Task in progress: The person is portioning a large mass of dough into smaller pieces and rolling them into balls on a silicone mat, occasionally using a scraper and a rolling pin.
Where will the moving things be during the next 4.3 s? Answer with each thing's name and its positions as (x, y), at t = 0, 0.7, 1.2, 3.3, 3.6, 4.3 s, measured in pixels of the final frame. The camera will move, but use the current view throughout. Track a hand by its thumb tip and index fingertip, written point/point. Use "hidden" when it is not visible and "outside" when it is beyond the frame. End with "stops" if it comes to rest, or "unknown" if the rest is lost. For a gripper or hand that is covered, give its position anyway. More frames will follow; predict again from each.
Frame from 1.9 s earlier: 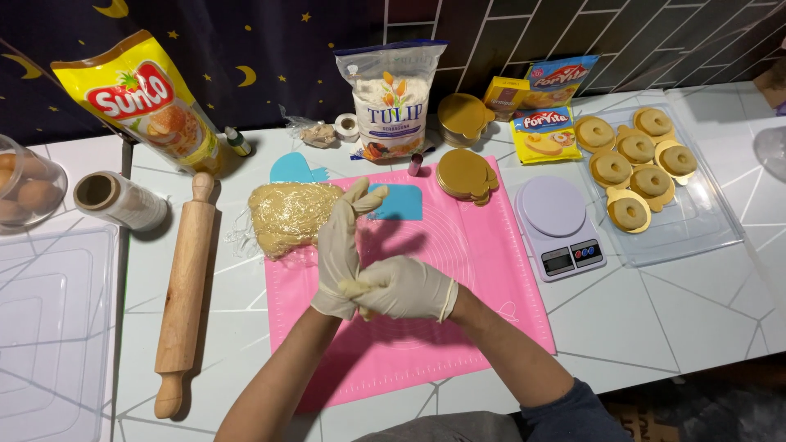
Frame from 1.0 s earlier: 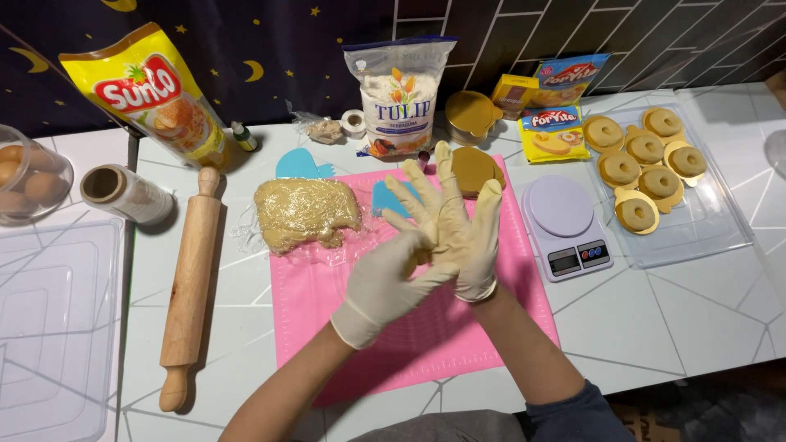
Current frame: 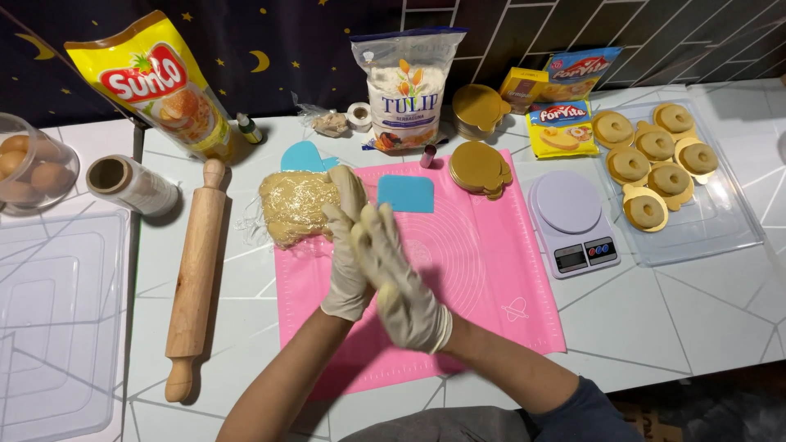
small piece of dough: hidden hidden (385, 256) (385, 263) (411, 246) (391, 259)
left hand: (323, 200)/(345, 163) (374, 250)/(399, 195) (403, 234)/(371, 168) (317, 252)/(352, 177) (358, 281)/(376, 190) (326, 285)/(332, 184)
right hand: (383, 287)/(349, 234) (417, 215)/(408, 176) (406, 260)/(386, 196) (416, 229)/(380, 193) (439, 209)/(408, 148) (431, 264)/(384, 186)

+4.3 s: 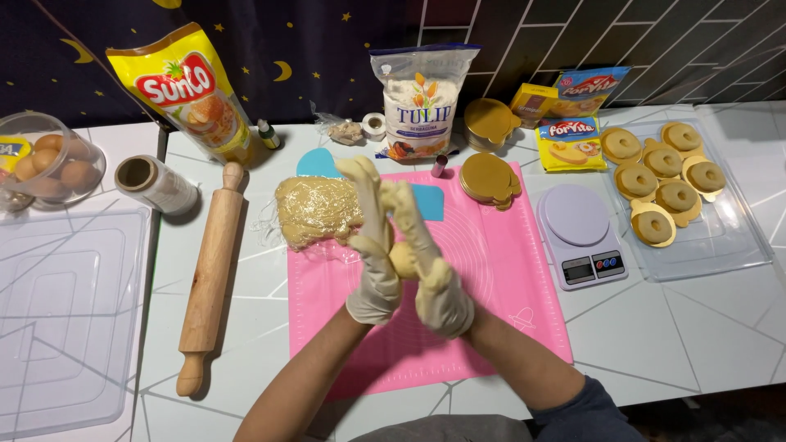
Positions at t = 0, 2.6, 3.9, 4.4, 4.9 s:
left hand: (340, 283)/(348, 188) (347, 267)/(359, 175) (361, 289)/(369, 185) (396, 282)/(394, 193) (394, 245)/(393, 217)
right hand: (442, 263)/(398, 190) (474, 200)/(436, 138) (420, 248)/(396, 199) (421, 267)/(402, 201) (414, 253)/(395, 199)

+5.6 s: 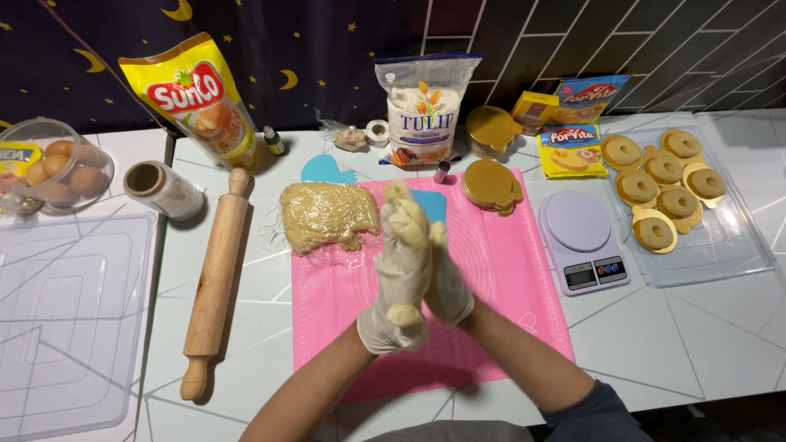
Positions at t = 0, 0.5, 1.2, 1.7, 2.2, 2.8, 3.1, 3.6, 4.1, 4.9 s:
small piece of dough: (416, 253) (414, 254) (411, 254) (440, 260) (428, 262) (425, 269) (428, 267) (430, 267) (427, 266) (421, 265)
left hand: (391, 300)/(398, 193) (420, 311)/(415, 210) (367, 210)/(367, 166) (460, 279)/(447, 235) (442, 283)/(425, 245) (411, 284)/(408, 251) (429, 303)/(432, 263) (437, 295)/(434, 252) (445, 299)/(440, 253) (361, 260)/(373, 243)
right hand: (412, 233)/(401, 189) (409, 250)/(412, 219) (398, 261)/(399, 227) (432, 277)/(441, 231) (418, 282)/(423, 242) (421, 291)/(423, 245) (446, 258)/(440, 241) (458, 248)/(448, 234) (486, 251)/(495, 198) (417, 289)/(414, 257)

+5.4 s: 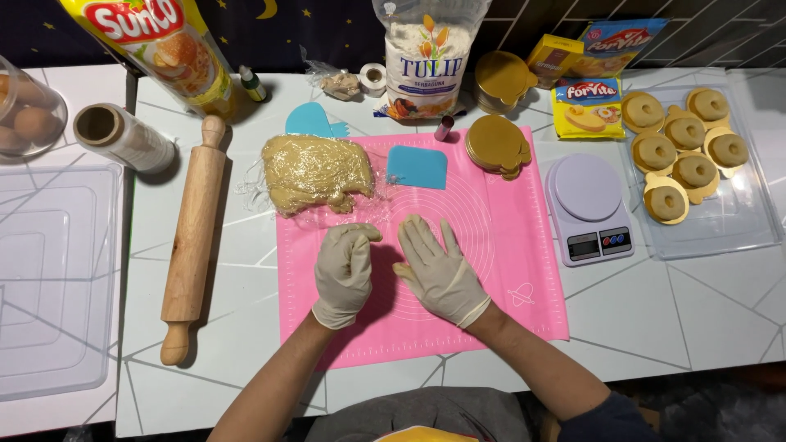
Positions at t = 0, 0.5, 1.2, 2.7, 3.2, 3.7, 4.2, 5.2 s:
left hand: (363, 238)/(379, 237) (445, 274)/(431, 222) (463, 286)/(444, 223) (402, 249)/(402, 217) (451, 267)/(431, 222) (463, 281)/(441, 226) (453, 287)/(435, 230) (406, 260)/(401, 221)
right hand: (395, 271)/(398, 232) (460, 223)/(451, 197) (490, 210)/(514, 177) (401, 275)/(403, 233) (470, 221)/(458, 202) (468, 221)/(454, 206) (445, 239)/(438, 208) (416, 267)/(414, 227)

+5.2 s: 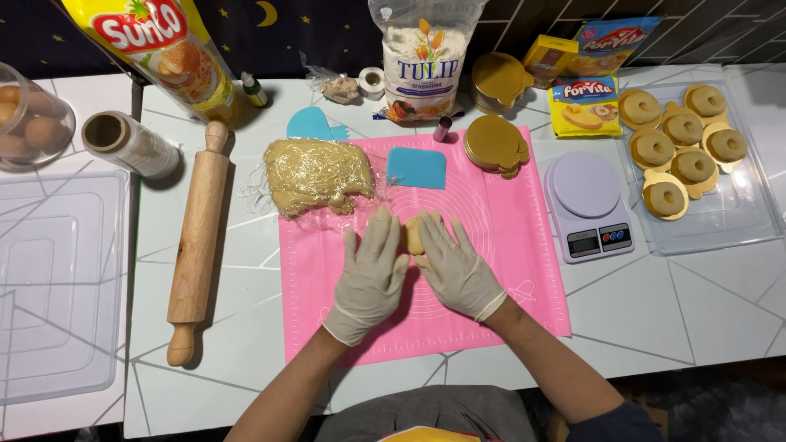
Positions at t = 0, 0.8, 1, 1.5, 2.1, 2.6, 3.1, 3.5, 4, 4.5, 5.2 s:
left hand: (407, 258)/(401, 220) (405, 258)/(400, 226) (383, 250)/(384, 220) (382, 254)/(385, 224) (437, 292)/(432, 241) (446, 291)/(443, 235) (452, 277)/(443, 227) (456, 276)/(448, 230) (388, 234)/(391, 202) (357, 238)/(360, 217) (383, 250)/(385, 220)
right hand: (416, 266)/(414, 226) (417, 258)/(412, 220) (410, 263)/(406, 224) (403, 274)/(399, 237) (488, 224)/(473, 208) (481, 226)/(465, 214) (480, 226)/(463, 214) (481, 225)/(465, 214) (426, 257)/(425, 221) (405, 258)/(408, 222) (392, 272)/(400, 229)

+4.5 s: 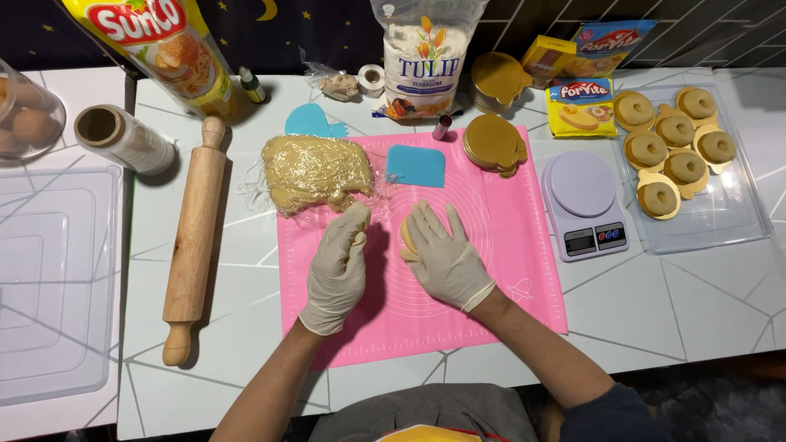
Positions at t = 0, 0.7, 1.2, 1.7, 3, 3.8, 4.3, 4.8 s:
left hand: (361, 235)/(364, 215) (386, 248)/(388, 217) (426, 275)/(426, 235) (443, 282)/(441, 236) (430, 267)/(416, 218) (366, 235)/(357, 201) (391, 249)/(395, 220) (435, 279)/(432, 236)
right hand: (407, 257)/(410, 220) (395, 270)/(402, 227) (479, 227)/(475, 202) (478, 225)/(472, 203) (428, 258)/(426, 223) (396, 265)/(400, 228) (407, 268)/(405, 235) (476, 223)/(463, 208)

